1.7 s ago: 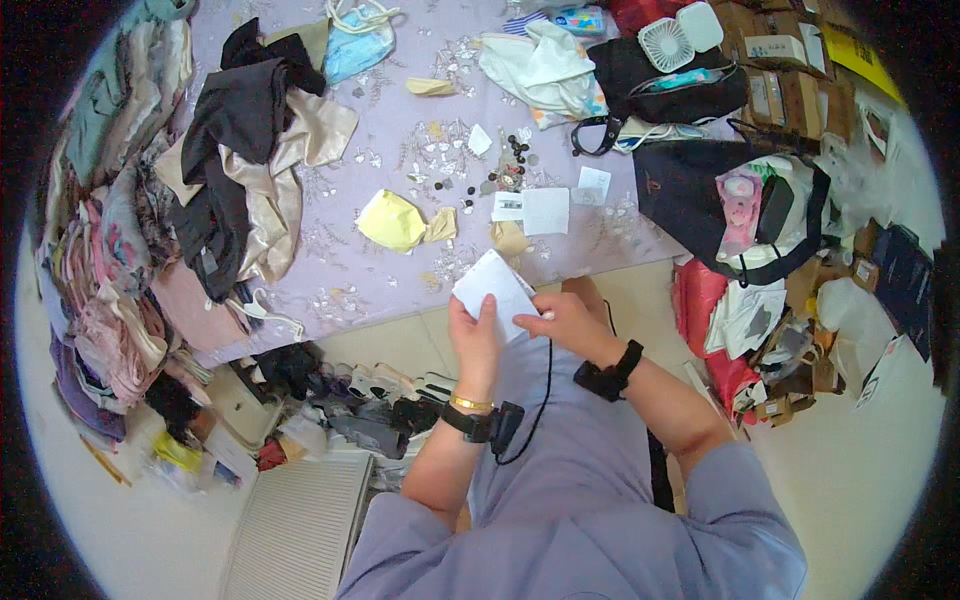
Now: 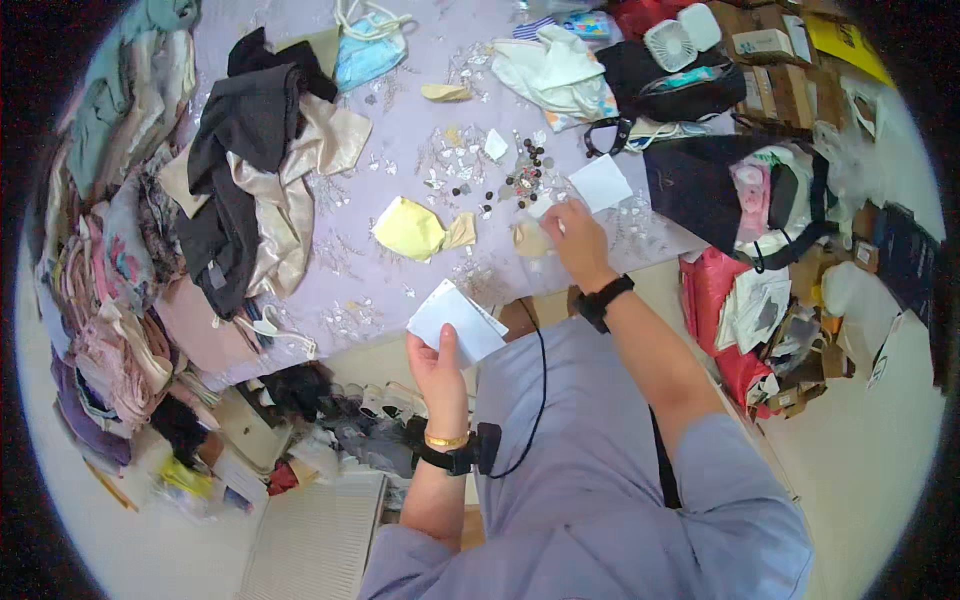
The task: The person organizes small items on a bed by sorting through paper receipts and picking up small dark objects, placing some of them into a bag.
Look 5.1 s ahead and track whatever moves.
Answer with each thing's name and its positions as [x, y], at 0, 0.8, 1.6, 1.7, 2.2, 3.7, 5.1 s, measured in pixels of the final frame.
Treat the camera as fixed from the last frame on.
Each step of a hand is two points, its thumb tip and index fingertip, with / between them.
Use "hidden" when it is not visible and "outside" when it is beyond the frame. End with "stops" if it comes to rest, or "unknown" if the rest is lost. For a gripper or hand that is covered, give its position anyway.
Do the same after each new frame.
stack of white papers: [456, 322] [730, 375] [861, 371] [869, 364] [882, 346] [870, 100] hidden
small printed white receipt: [542, 208] [790, 392] [874, 396] [882, 392] [896, 376] hidden hidden
small white paper wad: hidden [780, 396] [851, 404] [856, 397] [872, 381] hidden [830, 101]
left hand: [447, 327]/[435, 313] [730, 375]/[727, 354] [857, 381]/[857, 368] [867, 381]/[869, 364] [878, 362]/[874, 348] [876, 248]/[866, 235] [850, 278]/[840, 269]
right hand: [548, 228]/[555, 222] [777, 387]/[773, 380] [855, 398]/[847, 394] [860, 391]/[852, 388] [874, 379]/[868, 378] [875, 109]/[872, 110] [822, 91]/[818, 92]

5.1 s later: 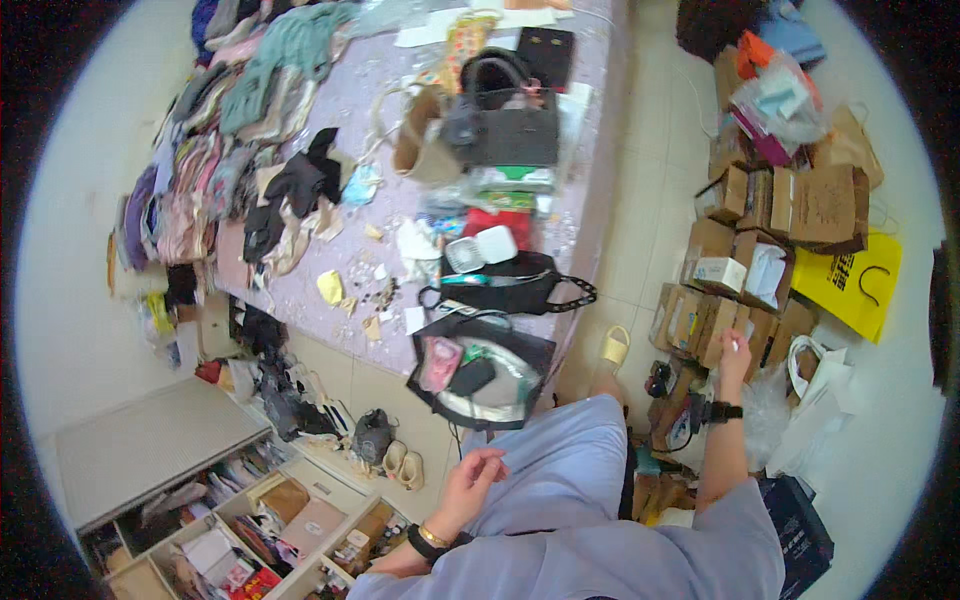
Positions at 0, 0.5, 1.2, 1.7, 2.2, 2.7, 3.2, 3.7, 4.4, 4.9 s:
square white paper: [415, 319] [415, 319] [415, 319] [426, 315] [377, 358] [331, 350] [316, 343] [323, 347] stops
small white tag: hidden [388, 317] [388, 317] [388, 317] [388, 317] [388, 317] [388, 317] [394, 318] [342, 339] [338, 349]
small white paper wad: [735, 345] [659, 516] [553, 539] [538, 536] [485, 503] [448, 387] [443, 329] [414, 336] [368, 348] [359, 356]
left hand: [494, 463]/[501, 455] [334, 430]/[343, 426] [413, 358]/[408, 337] [427, 333]/[426, 324] [377, 361]/[382, 361] [331, 356]/[336, 349] [316, 349]/[321, 343] [324, 353]/[330, 348] [332, 350]/[337, 345] [335, 356]/[341, 348]
right hand: [726, 332]/[725, 334] [655, 490]/[653, 484] [552, 520]/[550, 521] [536, 521]/[535, 521] [472, 489]/[476, 486] [437, 378]/[445, 379] [435, 319]/[444, 320] [406, 327]/[405, 319] [357, 341]/[360, 341] [346, 355]/[352, 355]

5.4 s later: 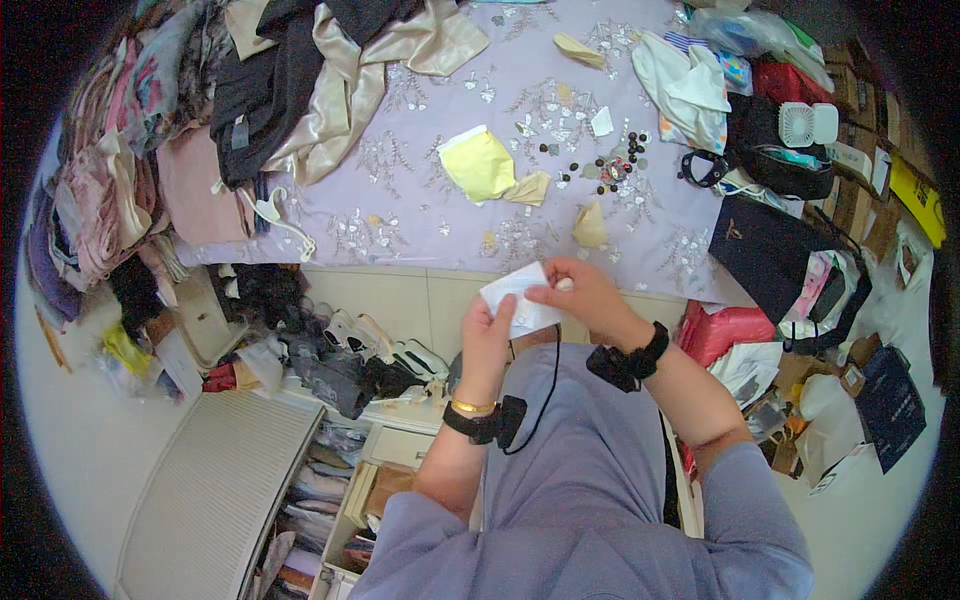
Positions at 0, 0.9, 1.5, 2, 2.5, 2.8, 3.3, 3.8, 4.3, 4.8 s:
square white paper: [521, 298] [490, 296] [481, 273] [459, 250] [454, 253] [459, 243] [504, 236] [549, 266] [563, 272] [512, 236]
folded yellow cloth: [477, 163] [672, 209] [683, 212] stops
small beige cloth: [528, 189] [528, 189] [528, 189] [528, 189] [527, 191] [554, 188] [565, 220] [569, 255] [564, 261] [508, 232]
small white paper wad: [564, 285] [685, 254] [623, 259] [588, 249] [579, 219] [572, 200] [594, 231] [598, 263] [593, 265] [590, 160]
left hand: [514, 299]/[515, 288] [474, 294]/[478, 284] [470, 270]/[473, 263] [448, 250]/[450, 243] [444, 250]/[447, 244] [447, 240]/[451, 235] [491, 230]/[497, 228] [544, 255]/[549, 247] [547, 255]/[560, 260] [495, 218]/[506, 217]
right hand: [532, 295]/[538, 280] [670, 247]/[676, 229] [619, 265]/[618, 246] [577, 252]/[578, 228] [540, 207]/[529, 186] [556, 194]/[556, 179] [569, 229]/[565, 226] [572, 261]/[578, 259] [570, 270]/[580, 262] [563, 169]/[566, 161]

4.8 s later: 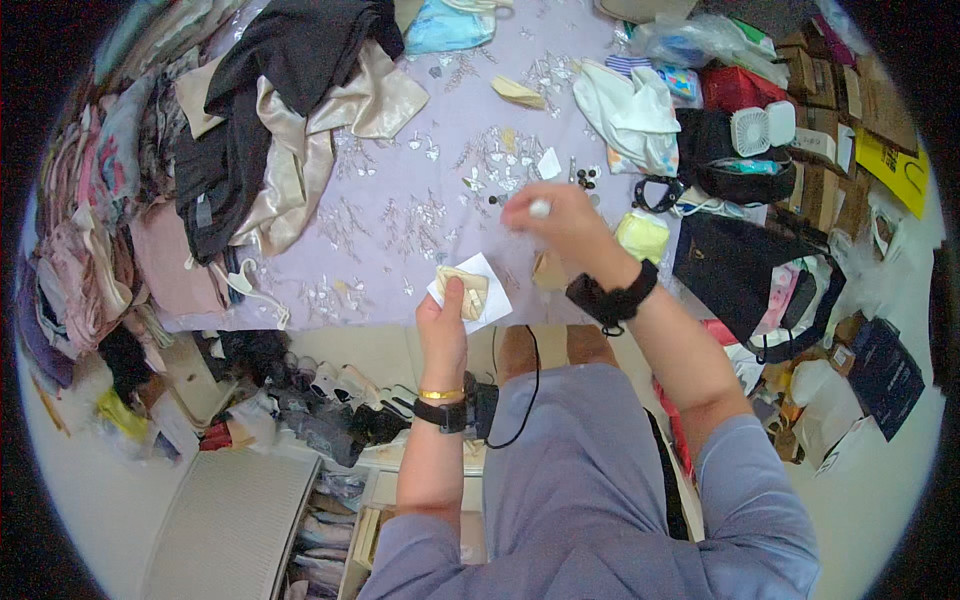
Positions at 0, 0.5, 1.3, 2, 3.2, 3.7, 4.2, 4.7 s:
square white paper: [471, 292] [473, 296] [509, 334] [522, 354] [493, 347] [477, 350] [475, 348] [477, 340]
small beige cloth: [465, 291] [468, 290] [508, 331] [521, 353] [492, 347] [474, 349] [472, 347] [473, 340]
small beige cloth: [518, 93] [529, 103] [608, 292] [607, 287] [598, 288] [560, 248] [567, 262] [576, 218]
small beige cloth: [549, 271] [549, 271] [549, 271] [549, 271] [549, 271] [540, 266] [556, 282] [571, 234]
small white paper wad: [538, 208] [579, 121] [639, 311] [638, 302] [607, 304] [601, 291] [593, 274] [592, 221]
left hand: [452, 278]/[463, 273] [456, 276]/[469, 272] [497, 313]/[506, 311] [509, 338]/[514, 333] [481, 331]/[489, 327] [465, 335]/[473, 331] [462, 333]/[471, 328] [463, 325]/[472, 321]
right hand: [512, 222]/[515, 212] [548, 119]/[553, 111] [618, 304]/[615, 289] [625, 292]/[634, 281] [597, 300]/[603, 287] [538, 275]/[550, 254] [573, 272]/[565, 263] [574, 226]/[583, 212]

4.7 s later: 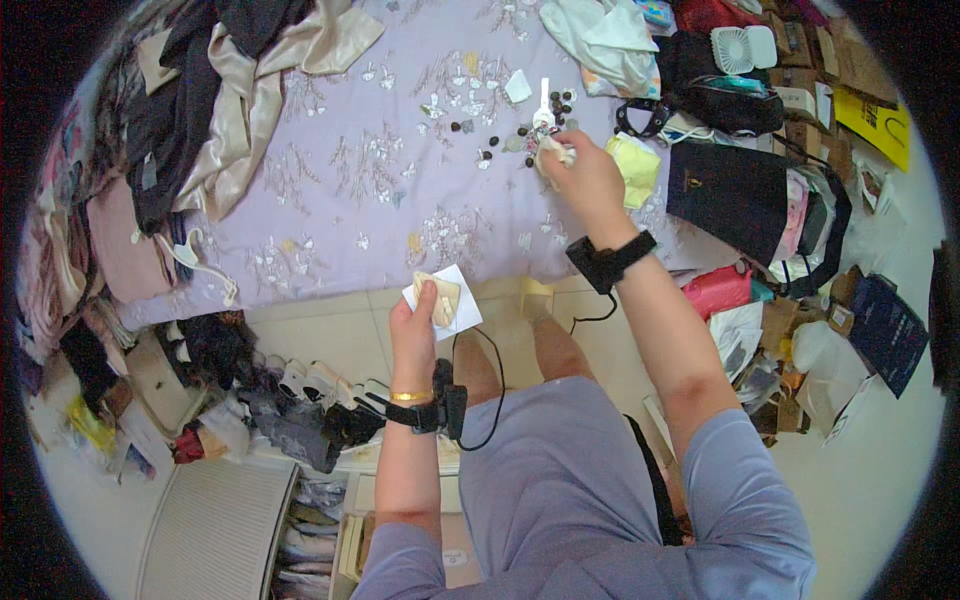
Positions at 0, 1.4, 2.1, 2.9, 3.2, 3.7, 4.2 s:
square white paper: [444, 301] [492, 285] [493, 277] [485, 279] [482, 281] [466, 280] [459, 252]
small beige cloth: [439, 298] [487, 282] [488, 274] [477, 277] [474, 277] [458, 277] [455, 248]
small beige cloth: [550, 147] [675, 157] [757, 101] [763, 74] [723, 22] [614, 61] [576, 89]
small beige cloth: [546, 162] [682, 188] [752, 129] [773, 99] [740, 51] [617, 83] hidden
small white paper wad: [569, 153] [703, 171] hidden hidden hidden hidden hidden
small trinket with white tab: [543, 129] [656, 144] [737, 77] hidden hidden hidden hidden
left hand: [427, 282]/[438, 280] [476, 262]/[485, 260] [476, 254]/[482, 251] [467, 256]/[478, 255] [463, 260]/[474, 257] [445, 261]/[456, 256] [451, 231]/[461, 236]
right hand: [549, 157]/[557, 145] [666, 151]/[657, 152] [756, 102]/[742, 96] [768, 69]/[765, 78] [724, 17]/[734, 35] [630, 68]/[631, 57] [584, 103]/[583, 86]

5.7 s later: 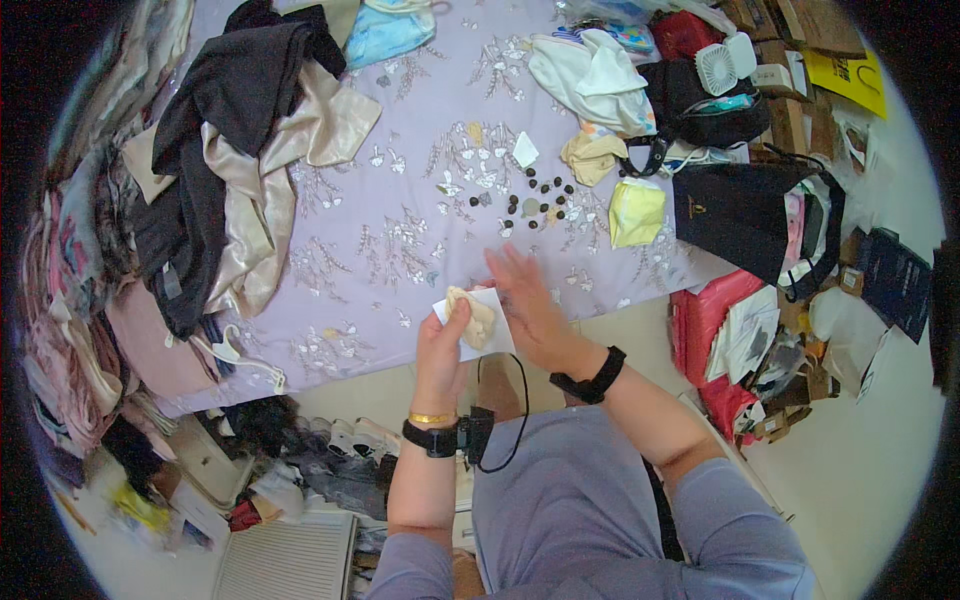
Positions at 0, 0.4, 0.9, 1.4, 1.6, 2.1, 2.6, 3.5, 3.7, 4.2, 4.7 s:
square white paper: [475, 322] [444, 325] [440, 325] [438, 331] [443, 330] [440, 334] [437, 341] [443, 344] [446, 344] [443, 344] [436, 343]
small beige cloth: [473, 316] [438, 319] [434, 319] [432, 325] [439, 324] [435, 328] [432, 334] [440, 337] [441, 337] [439, 337] [431, 337]
bunch of small dark buttons: [554, 196] [542, 186] [576, 207] [609, 229] hidden hidden hidden [609, 226] [598, 240] hidden hidden
left hand: [463, 299]/[480, 288] [426, 299]/[445, 289] [424, 303]/[442, 290] [424, 308]/[440, 295] [429, 307]/[444, 294] [424, 310]/[442, 297] [425, 319]/[439, 303] stops
right hand: [513, 297]/[505, 256] [543, 192]/[555, 171] [528, 173]/[539, 169] [612, 194]/[606, 209] [591, 185]/[590, 200] [555, 195]/[559, 189] [552, 205]/[571, 205] [594, 190]/[600, 214] [582, 199]/[590, 226] [545, 212]/[559, 210] [519, 199]/[541, 200]

